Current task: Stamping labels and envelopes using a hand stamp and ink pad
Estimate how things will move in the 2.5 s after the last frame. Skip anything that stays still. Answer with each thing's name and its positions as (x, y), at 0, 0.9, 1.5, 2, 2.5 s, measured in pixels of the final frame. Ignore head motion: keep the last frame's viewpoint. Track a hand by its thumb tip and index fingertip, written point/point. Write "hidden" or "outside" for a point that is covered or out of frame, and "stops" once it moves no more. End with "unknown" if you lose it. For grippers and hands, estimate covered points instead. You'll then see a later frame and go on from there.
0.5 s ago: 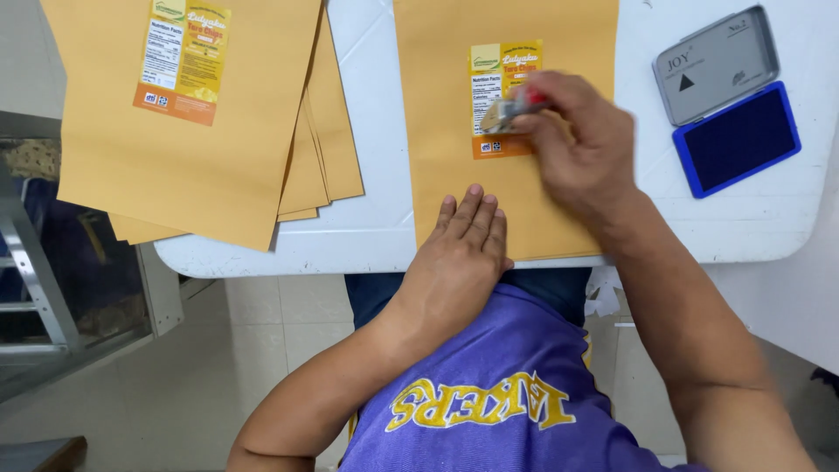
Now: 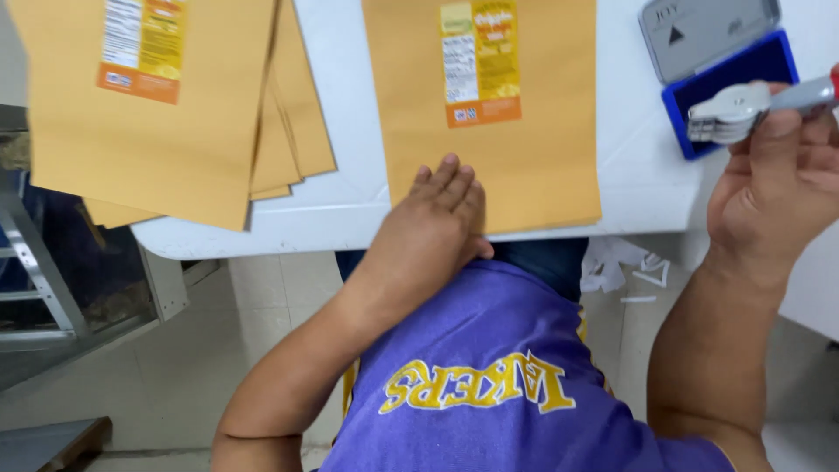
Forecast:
gray hand stamp with red tip: (754, 108) (721, 119) (767, 101) (790, 89) (810, 78)
manila envelope with yellow label: (482, 76) (480, 88) (506, 109) outside (126, 42)
left hand: (491, 249)/(479, 183) (471, 249)/(481, 228) (405, 237)/(425, 219) (34, 185)/(25, 171) (253, 187)/(215, 153)
right hand: (783, 110)/(782, 92) (743, 123)/(801, 85) (795, 111)/outside unknown

